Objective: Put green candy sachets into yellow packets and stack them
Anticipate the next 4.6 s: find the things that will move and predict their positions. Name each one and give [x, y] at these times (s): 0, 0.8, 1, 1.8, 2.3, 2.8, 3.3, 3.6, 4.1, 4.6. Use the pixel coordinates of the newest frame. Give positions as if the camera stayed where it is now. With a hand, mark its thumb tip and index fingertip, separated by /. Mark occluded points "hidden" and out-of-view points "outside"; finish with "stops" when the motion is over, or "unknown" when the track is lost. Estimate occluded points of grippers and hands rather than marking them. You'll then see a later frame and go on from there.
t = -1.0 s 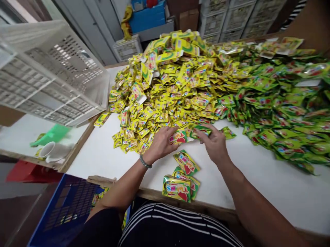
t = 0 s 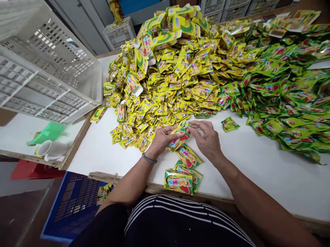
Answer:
yellow candy packet: [178, 182] [178, 182] [178, 182] [178, 182] [178, 182] [178, 182] [178, 182] [178, 182] [178, 182] [183, 172]
yellow candy packet: [190, 176] [190, 176] [190, 176] [190, 176] [190, 176] [190, 176] [190, 176] [190, 176] [187, 178] [180, 166]
yellow candy packet: [188, 156] [188, 156] [188, 156] [188, 156] [188, 156] [188, 156] [188, 156] [192, 162] [191, 176] [185, 162]
yellow candy packet: [179, 138] [177, 138] [176, 139] [180, 141] [177, 140] [179, 139] [198, 152] [195, 154] [193, 173] [187, 157]
left hand: [184, 136]/[181, 131] [184, 133]/[181, 126] [182, 132]/[179, 126] [184, 134]/[178, 128] [179, 130]/[176, 124] [184, 128]/[180, 122] [185, 161]/[202, 146] [188, 173]/[198, 147] [189, 198]/[195, 169] [182, 182]/[188, 157]
right hand: [188, 128]/[186, 126] [183, 132]/[181, 132] [182, 132]/[183, 131] [184, 132]/[185, 132] [186, 135]/[181, 133] [187, 130]/[182, 126] [209, 113]/[203, 119] [217, 110]/[207, 115] [215, 111]/[206, 116] unknown

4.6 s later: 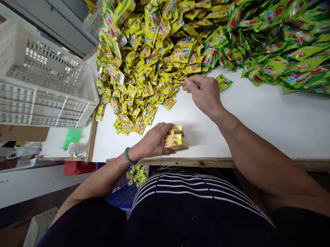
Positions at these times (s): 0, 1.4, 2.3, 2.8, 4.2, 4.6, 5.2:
yellow candy packet: [176, 144] [176, 114] hidden hidden hidden hidden hidden
yellow candy packet: [176, 140] [177, 111] hidden hidden hidden hidden hidden
yellow candy packet: [175, 135] [175, 108] hidden hidden hidden hidden hidden
yellow candy packet: [174, 130] [168, 106] hidden hidden hidden hidden hidden
yellow candy packet: [101, 112] [101, 112] [101, 112] [99, 115] [110, 108] [121, 104] [149, 101]
yellow candy packet: [116, 104] [116, 104] [116, 104] [116, 104] [116, 107] [135, 116] [133, 113]
green candy sachets: [223, 82] [223, 82] [223, 82] [223, 82] [223, 82] [209, 91] [191, 102]
left hand: [173, 152]/[176, 130] [183, 120]/[167, 105] unknown

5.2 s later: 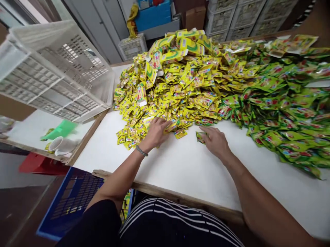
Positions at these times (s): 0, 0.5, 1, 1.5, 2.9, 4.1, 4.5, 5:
yellow candy packet: [172, 126] [175, 129] [178, 135] [183, 142] [183, 142] [173, 124] [187, 130] [192, 134]
green candy sachets: [201, 137] [194, 139] [194, 141] [203, 129] [196, 135] [194, 143] [210, 131] [214, 126]
left hand: [168, 132]/[173, 122] [196, 137]/[188, 139] [190, 132]/[186, 137] [185, 125]/[184, 127] [195, 137]/[190, 129] [176, 120]/[166, 116] [182, 128]/[173, 128] [192, 137]/[188, 138]
right hand: [201, 134]/[197, 129] [192, 139]/[198, 136] [190, 137]/[194, 139] [199, 129]/[199, 127] [194, 130]/[197, 133] [190, 143]/[192, 140] [202, 129]/[207, 128] [211, 123]/[216, 120]

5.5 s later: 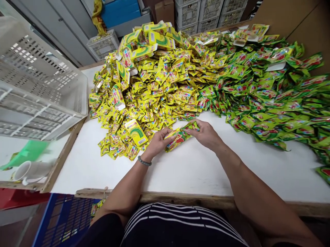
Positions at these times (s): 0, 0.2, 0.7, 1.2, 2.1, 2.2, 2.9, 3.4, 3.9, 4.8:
yellow candy packet: [176, 139] [176, 142] [173, 141] [173, 141] [171, 140] [170, 140] [171, 141] [168, 140] [179, 159] [179, 159]
green candy sachets: [190, 126] [188, 126] [182, 128] hidden hidden hidden hidden hidden hidden hidden
left hand: [178, 137]/[176, 137] [181, 141]/[180, 138] [179, 137]/[176, 134] [179, 139]/[176, 134] [176, 134]/[171, 129] [176, 134]/[170, 128] [174, 132]/[170, 128] [169, 130]/[164, 127] [172, 132]/[171, 133] [170, 131]/[169, 133]
right hand: [182, 129]/[186, 127] [180, 128]/[185, 126] [180, 128]/[183, 127] [178, 131]/[177, 138] [176, 132]/[175, 128] [175, 133]/[174, 124] [178, 131]/[172, 131] [177, 133]/[169, 127] [193, 119]/[187, 117] [174, 133]/[178, 134]

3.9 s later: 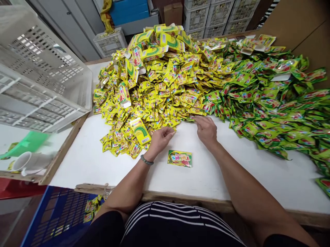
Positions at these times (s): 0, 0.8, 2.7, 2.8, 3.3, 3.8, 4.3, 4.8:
yellow candy packet: [140, 131] [140, 131] [135, 127] [141, 125] [177, 138] [176, 141] [174, 141] [173, 142]
bunch of green candy sachets: hidden [182, 135] [187, 131] [189, 130] [193, 125] [187, 129] [180, 130] hidden
left hand: [176, 132]/[175, 133] [175, 132]/[173, 134] [146, 137]/[134, 120] [148, 135]/[139, 116] [181, 138]/[178, 136] [183, 140]/[179, 134] [180, 137]/[174, 132] [179, 137]/[173, 131]
right hand: [198, 121]/[192, 119] [179, 134]/[182, 135] [186, 131]/[190, 130] [187, 129]/[192, 128] [190, 126]/[194, 124] [184, 129]/[187, 124] [182, 129]/[187, 133] [182, 133]/[179, 133]

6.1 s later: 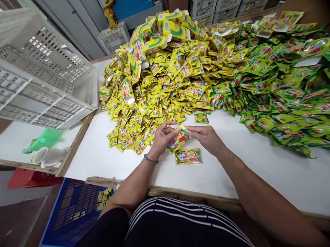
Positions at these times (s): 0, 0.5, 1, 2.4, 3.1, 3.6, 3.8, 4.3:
yellow candy packet: [178, 139] [177, 140] [187, 158] stops
yellow candy packet: [127, 91] [127, 91] [127, 91] [127, 91] [128, 94] [181, 132] [180, 135] [176, 140]
green candy sachets: [201, 118] [201, 118] [186, 126] [184, 140] [189, 132] [197, 123] [197, 124] [191, 126]
left hand: [182, 131]/[177, 125] [180, 131]/[176, 126] [163, 124]/[165, 116] [181, 135]/[174, 126] [133, 101]/[129, 97] [188, 140]/[180, 131] [186, 139]/[182, 129] [183, 137]/[180, 131]
right hand: [186, 132]/[182, 128] [187, 129]/[178, 129] [189, 129]/[186, 125] [183, 138]/[186, 133] [188, 131]/[191, 125] [193, 123]/[195, 118] [194, 125]/[194, 120] [187, 127]/[192, 123]

